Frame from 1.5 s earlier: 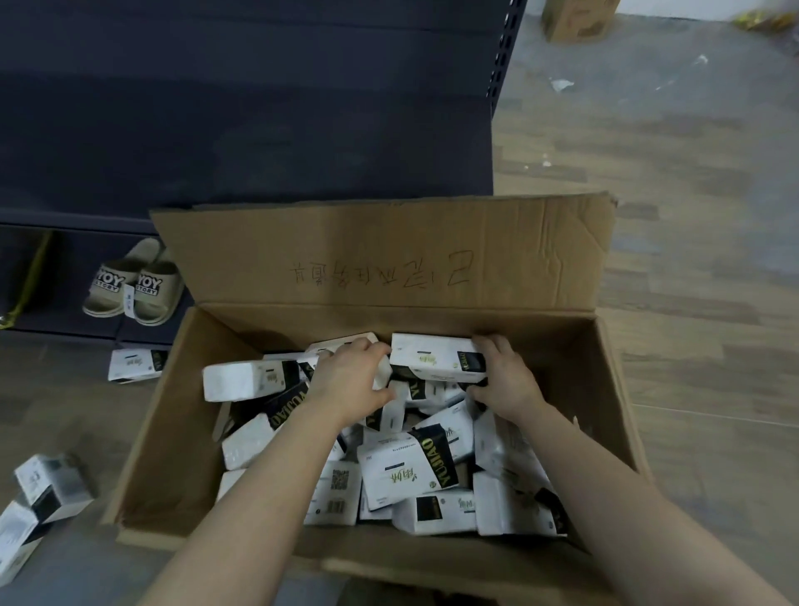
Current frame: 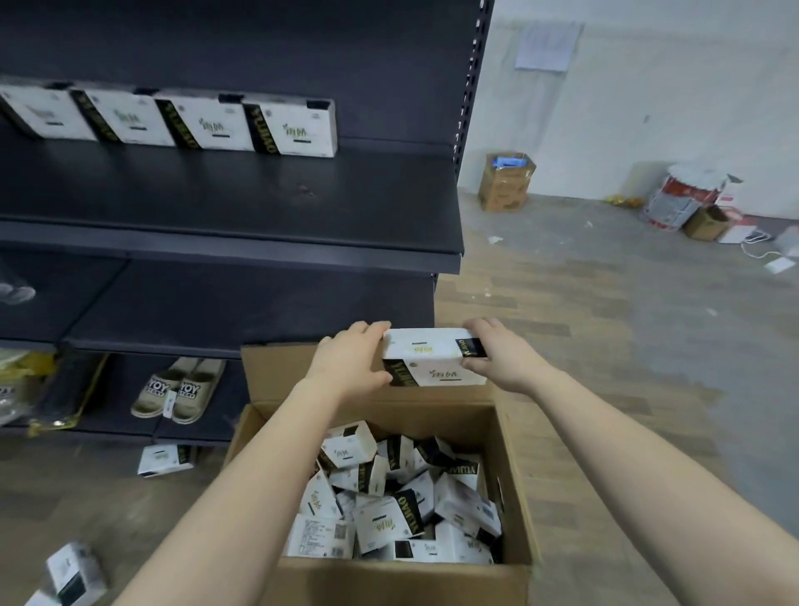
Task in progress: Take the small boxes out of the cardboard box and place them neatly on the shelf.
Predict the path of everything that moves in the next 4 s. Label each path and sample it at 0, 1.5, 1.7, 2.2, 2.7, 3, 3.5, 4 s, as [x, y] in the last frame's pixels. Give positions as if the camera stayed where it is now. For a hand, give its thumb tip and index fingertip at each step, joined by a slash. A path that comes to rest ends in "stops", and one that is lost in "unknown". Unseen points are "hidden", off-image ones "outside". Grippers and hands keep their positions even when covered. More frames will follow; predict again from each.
white and black tissue pack: [433, 356] [396, 300] [376, 274] [334, 219] [343, 203] [341, 192] [358, 157] [366, 133]
left hand: [392, 372]/[389, 317] [347, 297]/[345, 278] [327, 270]/[322, 251] [282, 211]/[284, 151] [271, 204]/[276, 156] [270, 195]/[273, 153] [285, 193]/[288, 162] [288, 191]/[290, 165]
right hand: [462, 361]/[465, 330] [425, 303]/[426, 252] [398, 283]/[405, 226] [359, 229]/[374, 183] [357, 215]/[379, 172] [359, 214]/[379, 167] [382, 178]/[388, 139] [390, 153]/[391, 118]

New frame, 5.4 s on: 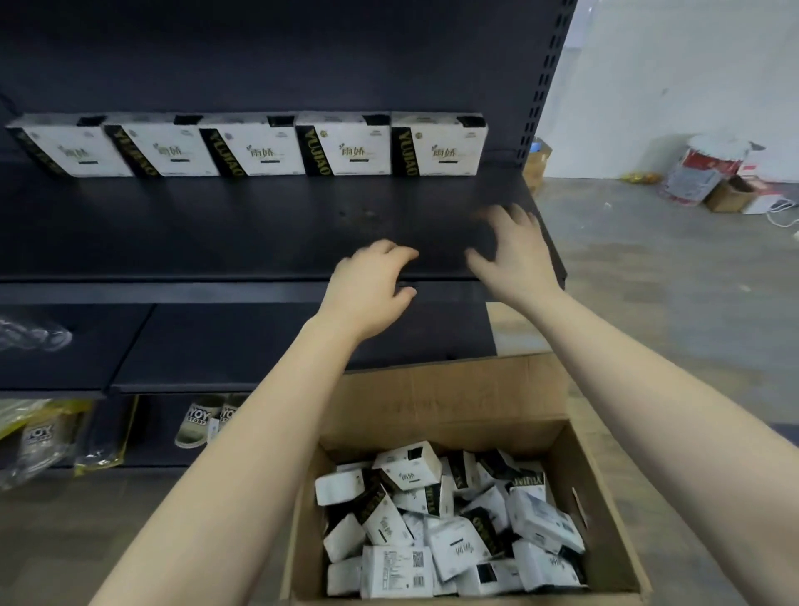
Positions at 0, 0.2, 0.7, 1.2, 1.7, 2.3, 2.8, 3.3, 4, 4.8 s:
white and black tissue pack: [544, 521] [544, 521] [544, 521] [544, 521] [544, 521] [534, 521] [525, 517] [522, 510] [535, 450] [546, 416]
left hand: [411, 284]/[414, 245] [409, 328]/[411, 289] [433, 430]/[433, 386] [507, 531]/[498, 482] [497, 508]/[492, 468] [483, 511]/[479, 481] [471, 518]/[468, 493] [468, 521]/[465, 495] [511, 482]/[506, 437] [543, 447]/[536, 403]
right hand: [471, 251]/[477, 219] [481, 301]/[486, 274] [529, 448]/[532, 411] [601, 561]/[602, 504] [590, 568]/[596, 517] [553, 547]/[555, 510] [536, 555]/[535, 493] [536, 551]/[537, 495] [566, 509]/[561, 434] [589, 473]/[565, 402]

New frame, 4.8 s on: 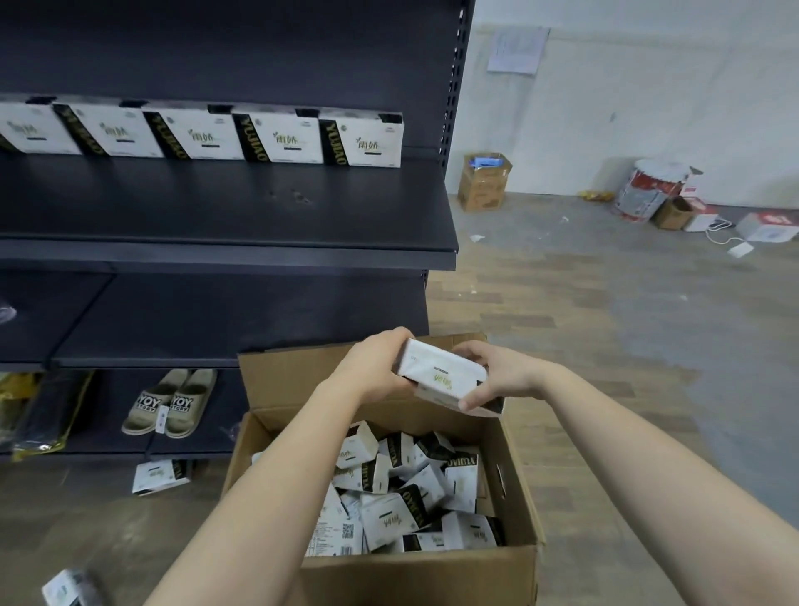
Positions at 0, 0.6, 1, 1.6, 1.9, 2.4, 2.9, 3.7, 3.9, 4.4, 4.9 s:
white and black tissue pack: [447, 376] [432, 380] [411, 401] [232, 445] [37, 453] outside outside outside outside outside outside
left hand: [419, 385]/[417, 349] [400, 371]/[394, 357] [384, 410]/[366, 382] [191, 485]/[178, 432] outside outside outside outside outside outside outside
right hand: [459, 408]/[452, 356] [461, 380]/[466, 353] [440, 407]/[441, 367] [244, 460]/[231, 400] [55, 461]/[46, 399] outside outside outside outside/[1, 124] [1, 147]/[23, 115] outside/[2, 121]

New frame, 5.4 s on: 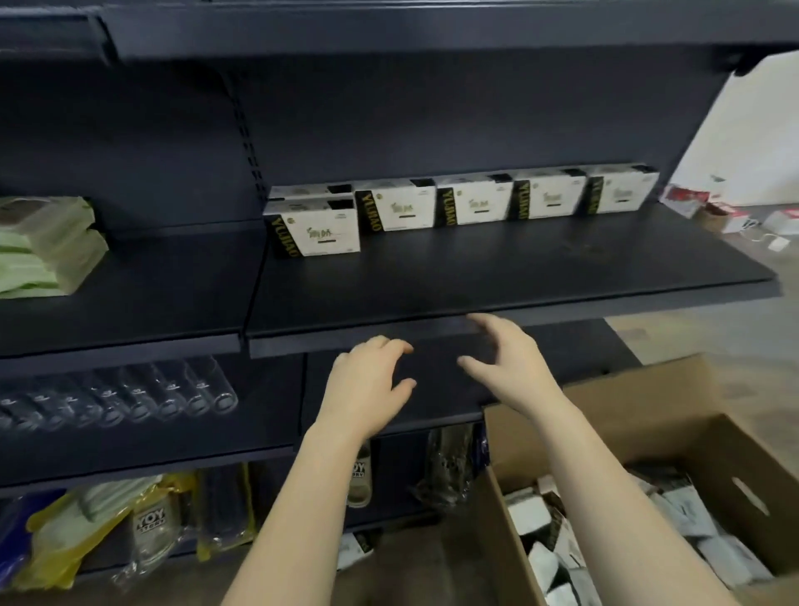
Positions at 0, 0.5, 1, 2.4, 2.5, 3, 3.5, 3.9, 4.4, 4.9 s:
white and black tissue pack: [657, 552] [657, 552] [657, 552] [657, 552] [657, 552] [657, 552] [657, 552] [658, 554] [650, 555] [681, 530]
left hand: [416, 372]/[413, 337] [605, 495]/[603, 445] [718, 481]/[728, 444] [787, 473]/[756, 436] [775, 473]/[742, 437] [775, 484]/[734, 454] [713, 520]/[677, 492] [669, 546]/[642, 519] [661, 550]/[637, 526] [708, 534]/[675, 506]
right hand: [460, 356]/[468, 312] [677, 514]/[690, 463] outside outside outside outside/[775, 455] [746, 526]/[711, 495] [693, 541]/[669, 522] [678, 551]/[667, 528] [720, 522]/[689, 493]

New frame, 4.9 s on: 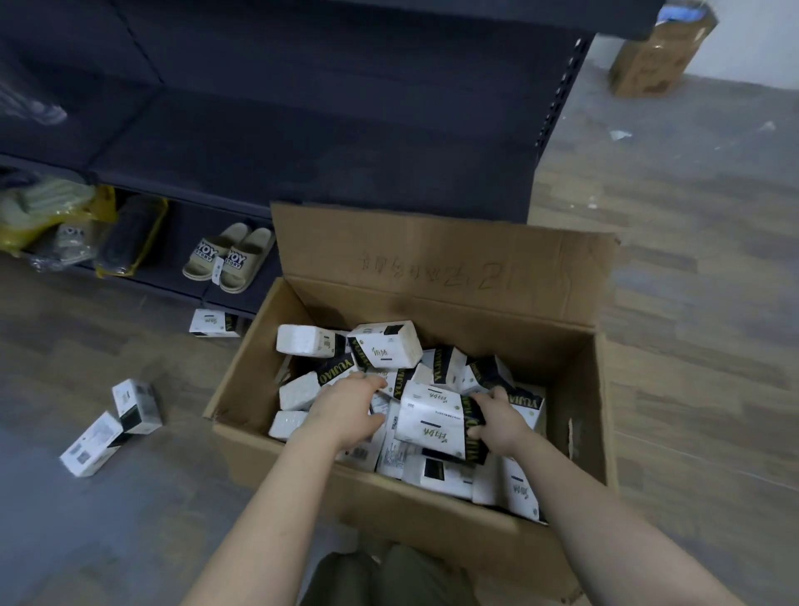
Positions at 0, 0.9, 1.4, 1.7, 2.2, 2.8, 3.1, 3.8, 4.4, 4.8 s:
white and black tissue pack: [439, 421] [469, 352] [510, 287] [529, 239] [477, 249] [115, 196] outside outside outside outside
left hand: [383, 411]/[387, 376] [493, 365]/[464, 300] [517, 298]/[480, 258] [546, 246]/[480, 196] [411, 290]/[417, 147] [8, 207]/[18, 125] outside outside outside outside
right hand: [468, 428]/[471, 392] [526, 352]/[500, 283] [549, 324]/[562, 266] [576, 321]/[567, 273] [511, 277]/[501, 184] [89, 202]/[137, 93] outside outside outside outside

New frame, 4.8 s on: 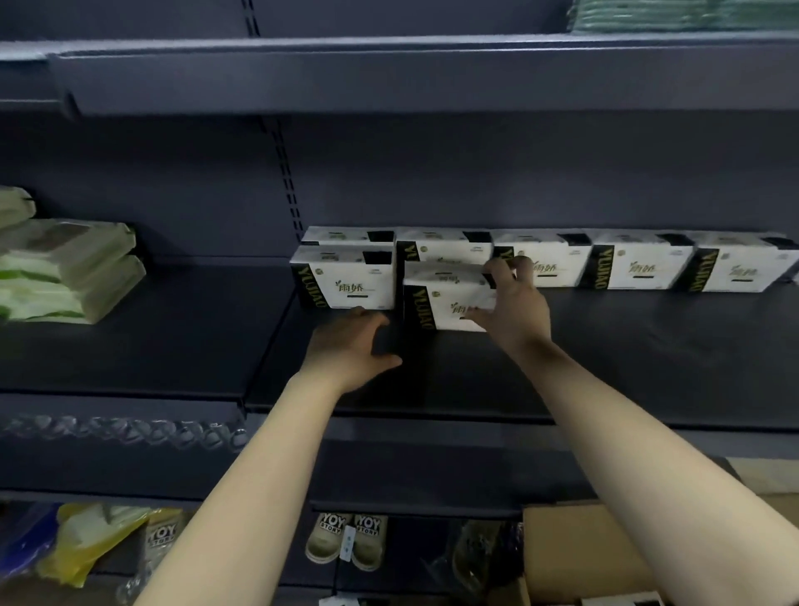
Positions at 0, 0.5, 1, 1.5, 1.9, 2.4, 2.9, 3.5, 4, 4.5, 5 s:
white and black tissue pack: [451, 296] [441, 275] [447, 277] [447, 277] [447, 277] [447, 277] [447, 277] [447, 277] hidden hidden hidden
left hand: [403, 356]/[388, 318] [393, 335]/[382, 304] [429, 359]/[421, 319] [576, 508]/[559, 435] outside outside outside outside outside outside outside
right hand: [468, 313]/[487, 276] [457, 290]/[471, 257] [479, 333]/[511, 276] [626, 483]/[644, 428] outside outside outside outside outside outside outside/[661, 602]

